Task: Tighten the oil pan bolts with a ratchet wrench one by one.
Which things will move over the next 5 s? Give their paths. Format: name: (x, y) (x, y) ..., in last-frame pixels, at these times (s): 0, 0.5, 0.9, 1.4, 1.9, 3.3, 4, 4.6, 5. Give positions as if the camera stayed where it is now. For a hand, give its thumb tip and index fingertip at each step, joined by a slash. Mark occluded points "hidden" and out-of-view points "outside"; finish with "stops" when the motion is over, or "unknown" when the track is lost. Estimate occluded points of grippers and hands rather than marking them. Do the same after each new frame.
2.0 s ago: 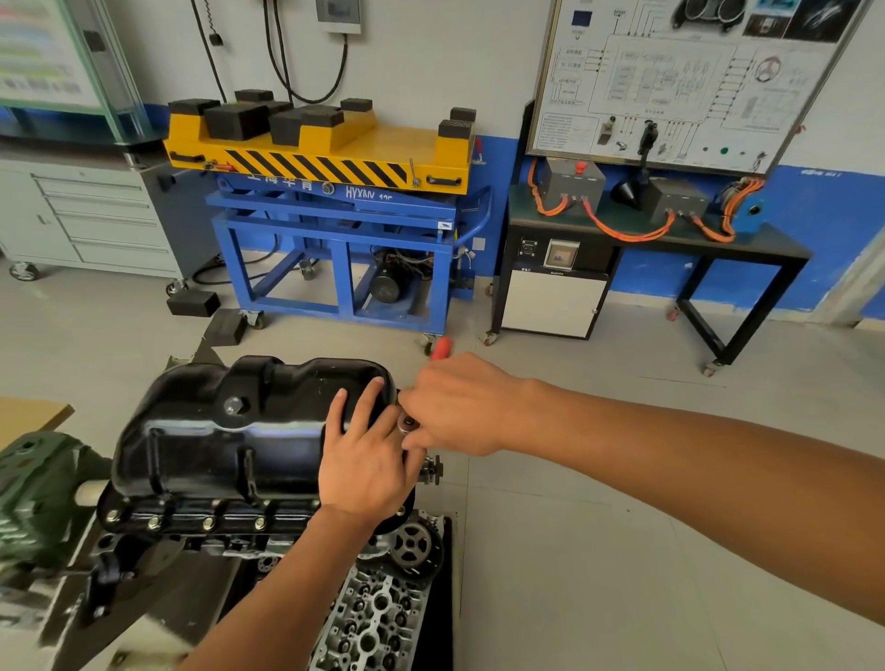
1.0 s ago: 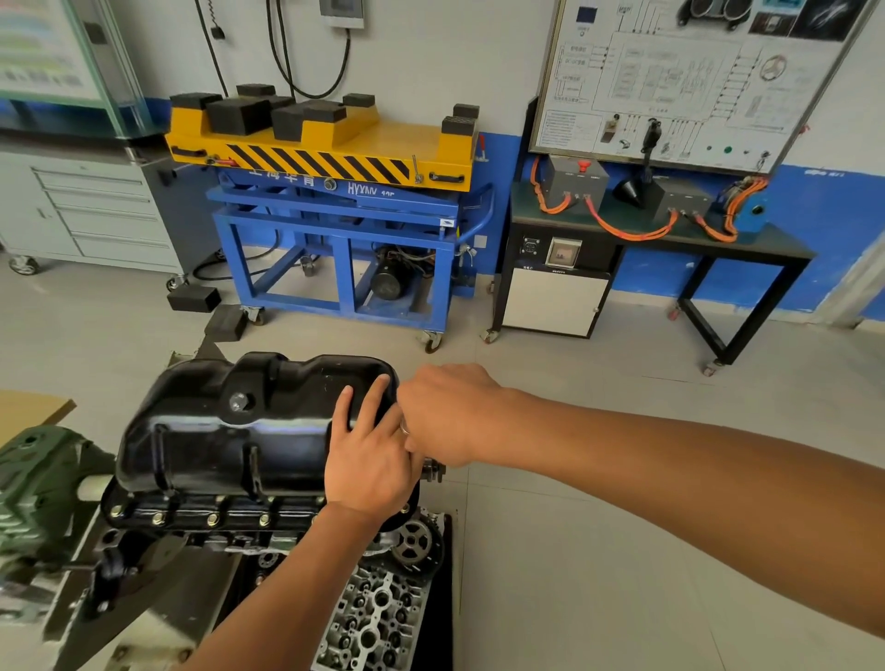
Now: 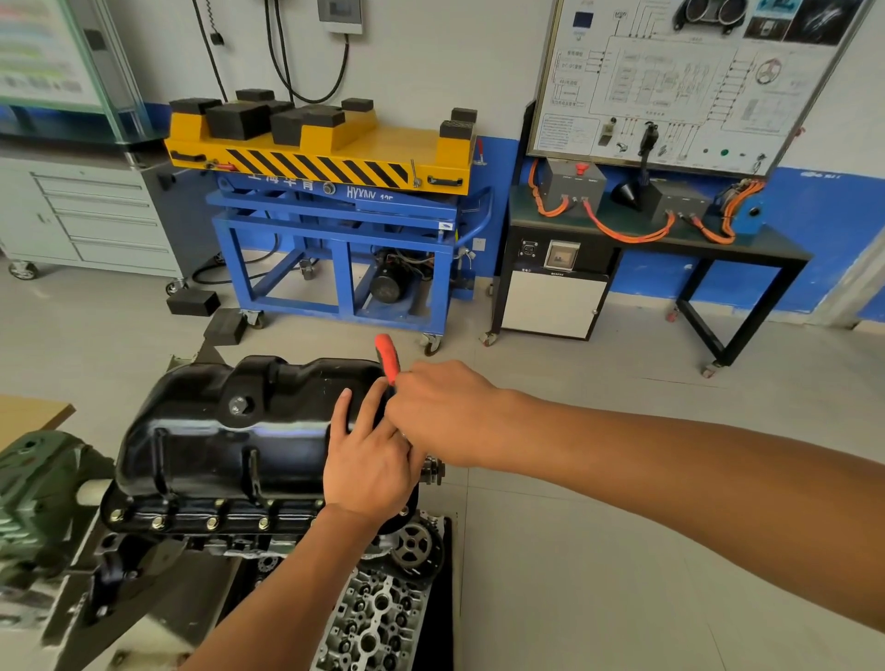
red-handled ratchet wrench: (393, 374) (420, 368) (455, 491) (507, 472) (431, 367) (420, 506) (505, 398) (389, 382) (484, 375)
right hand: (414, 411)/(402, 409) (433, 412)/(425, 421) (397, 429)/(435, 430) (410, 426)/(423, 427) (429, 422)/(420, 424) (383, 429)/(425, 439) (418, 425)/(412, 423) (419, 422)/(395, 419) (430, 429)/(431, 426)

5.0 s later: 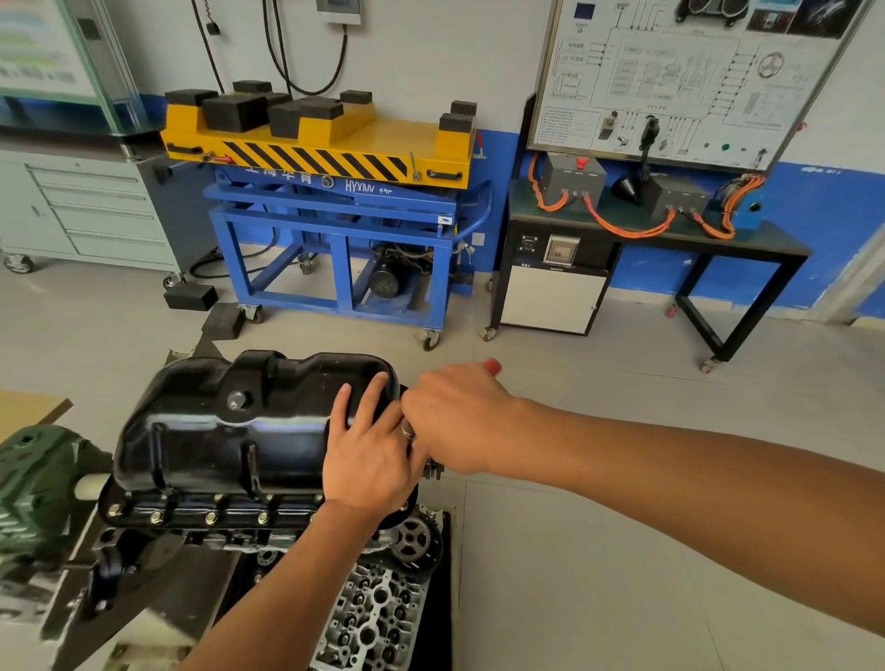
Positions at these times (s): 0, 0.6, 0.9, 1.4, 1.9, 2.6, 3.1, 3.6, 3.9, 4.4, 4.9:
red-handled ratchet wrench: (484, 369) (459, 478) (433, 436) (393, 371) (392, 375) (419, 425) (464, 475) (428, 360) (388, 375) (479, 363) (445, 486)
right hand: (430, 424)/(431, 421) (406, 420)/(424, 425) (413, 413)/(402, 399) (418, 408)/(401, 406) (416, 415)/(399, 410) (412, 430)/(443, 423) (409, 428)/(431, 434) (428, 408)/(416, 408) (414, 411)/(394, 409) (430, 415)/(431, 414) (393, 421)/(429, 425)

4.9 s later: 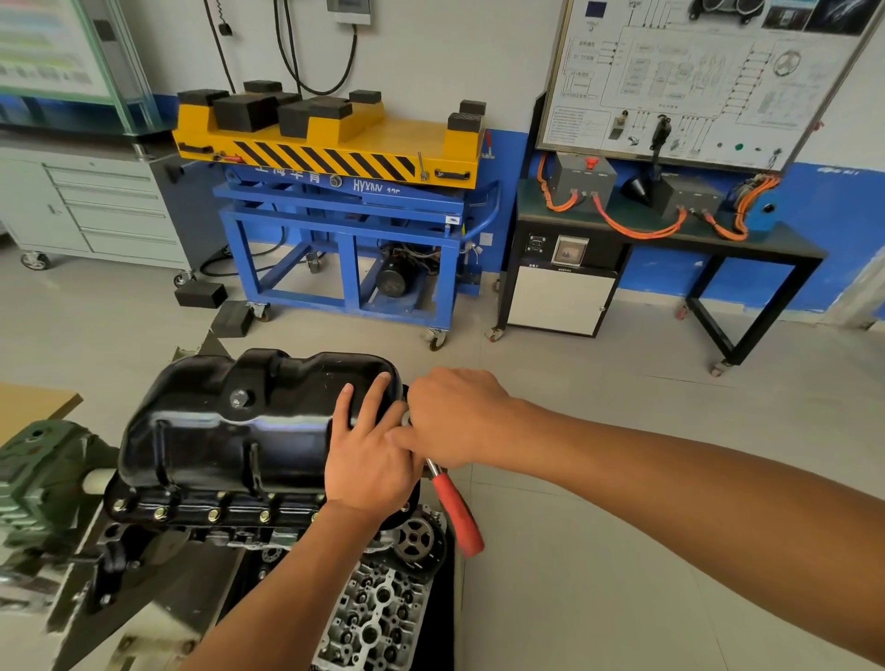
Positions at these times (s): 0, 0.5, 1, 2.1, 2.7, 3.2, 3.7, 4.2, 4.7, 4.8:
red-handled ratchet wrench: (445, 488) (497, 380) (392, 376) (472, 475) (439, 411) (414, 362) (393, 370) (416, 423) stops
right hand: (394, 422)/(430, 427) (429, 416)/(415, 407) (415, 416)/(403, 414) (398, 430)/(435, 427) (422, 422)/(412, 414) (423, 407)/(409, 401) (423, 400)/(421, 410) (429, 428)/(443, 430) (426, 427)/(440, 425) (440, 414)/(435, 419)

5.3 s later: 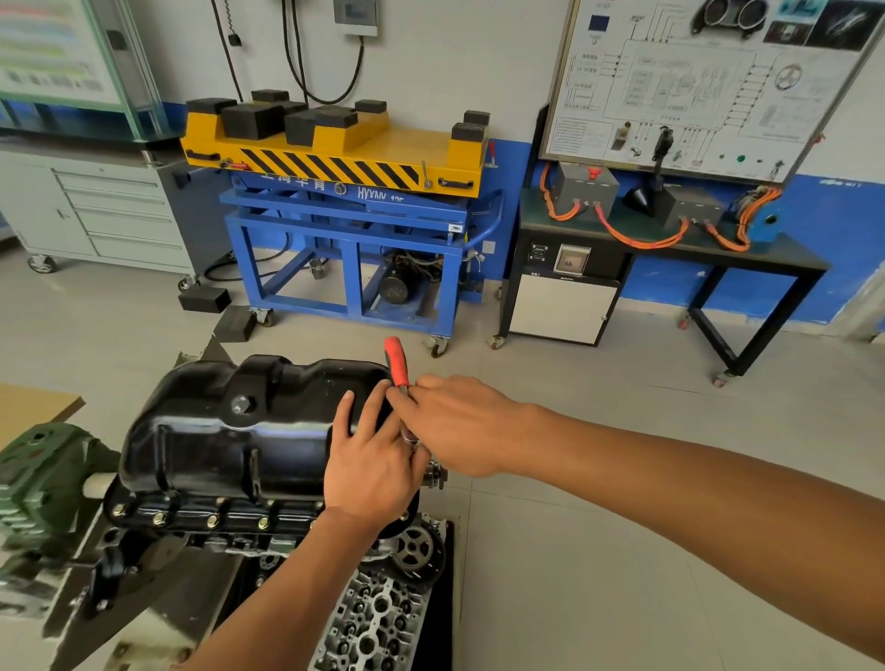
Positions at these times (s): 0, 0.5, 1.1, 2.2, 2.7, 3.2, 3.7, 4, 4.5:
red-handled ratchet wrench: (400, 379) (417, 392) (428, 391) (450, 428) (454, 456) (450, 469) (440, 542) (452, 523) (411, 457)
left hand: (421, 436)/(411, 411) (422, 434)/(405, 416) (415, 435)/(399, 437) (405, 463)/(409, 455) (405, 466)/(415, 452) (409, 468)/(419, 459) (412, 475)/(414, 467) (411, 474)/(411, 469) (411, 482)/(409, 483)
right hand: (424, 430)/(385, 384) (410, 439)/(414, 403) (403, 440)/(424, 410) (382, 448)/(427, 451) (389, 455)/(440, 487) (400, 455)/(441, 495) (394, 454)/(430, 500) (392, 452)/(427, 471) (416, 443)/(422, 447)

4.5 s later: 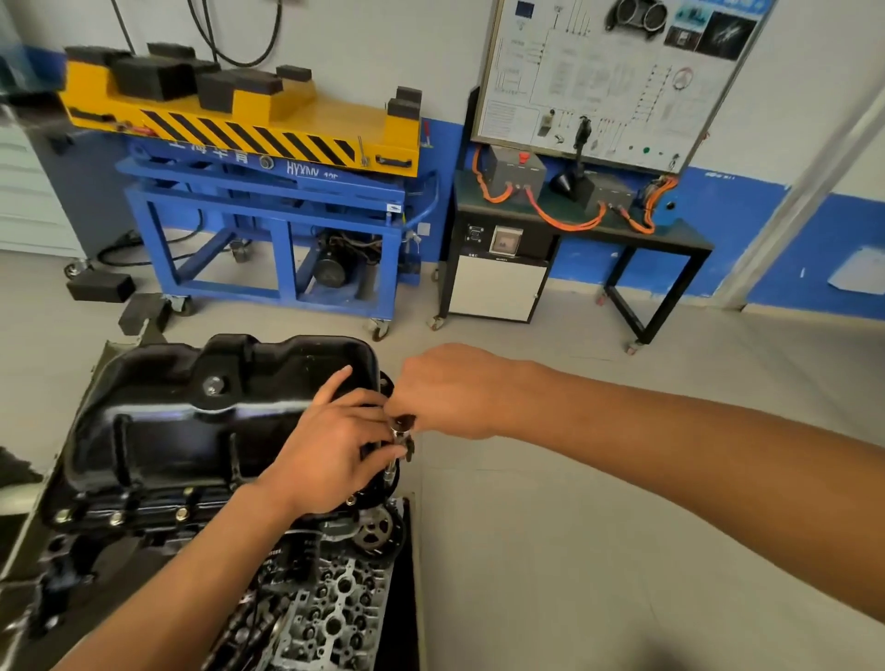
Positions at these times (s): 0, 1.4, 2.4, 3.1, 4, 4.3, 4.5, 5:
red-handled ratchet wrench: (404, 422) (440, 461) (397, 411) (392, 488) (399, 377) (392, 423) (462, 445) (393, 482)
left hand: (402, 447)/(397, 449) (396, 433)/(383, 430) (405, 435)/(374, 438) (388, 443)/(387, 421) (401, 429)/(367, 437) (404, 433)/(383, 426) (403, 435)/(389, 423) (393, 440)/(379, 424)
right hand: (408, 408)/(413, 412) (381, 416)/(405, 424) (409, 406)/(425, 404) (370, 442)/(384, 456) (391, 388)/(396, 405) (401, 424)/(417, 416) (394, 435)/(423, 426) (367, 419)/(382, 431)

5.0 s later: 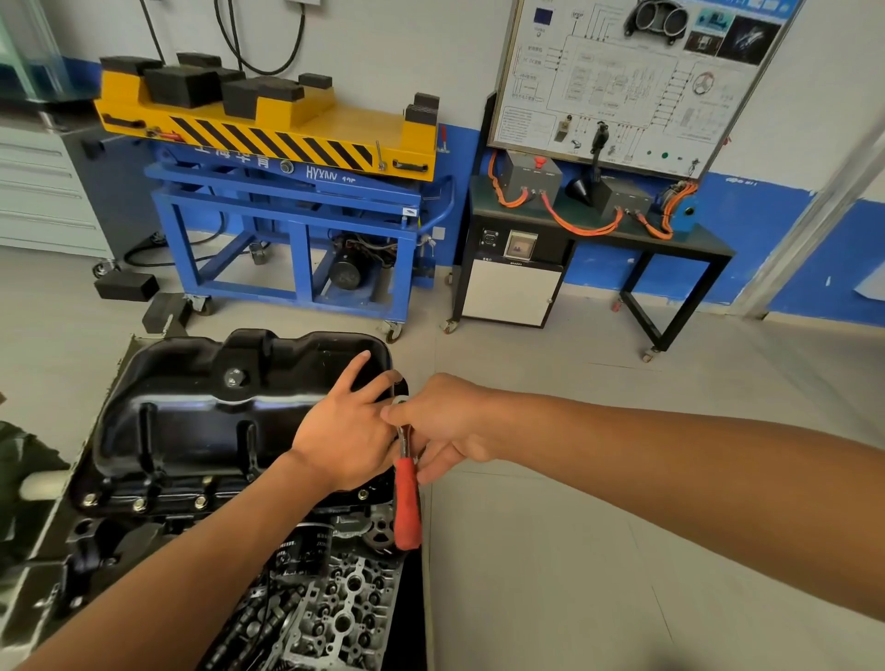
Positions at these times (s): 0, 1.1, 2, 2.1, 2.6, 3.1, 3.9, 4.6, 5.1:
red-handled ratchet wrench: (405, 477) (409, 365) (436, 487) (419, 489) (443, 481) (408, 358) (490, 462) (399, 505) (404, 426)
left hand: (406, 437)/(392, 422) (414, 429)/(390, 423) (414, 443)/(395, 429) (408, 438)/(387, 434) (414, 435)/(395, 427) (416, 437)/(381, 436) (418, 440)/(397, 437) (400, 447)/(379, 448) (416, 436)/(387, 437)
right hand: (381, 414)/(395, 427) (416, 396)/(412, 400) (383, 418)/(407, 440) (378, 412)/(394, 432) (385, 422)/(411, 437) (418, 401)/(415, 409) (411, 436)/(448, 433) (383, 422)/(394, 437) (414, 425)/(433, 429)

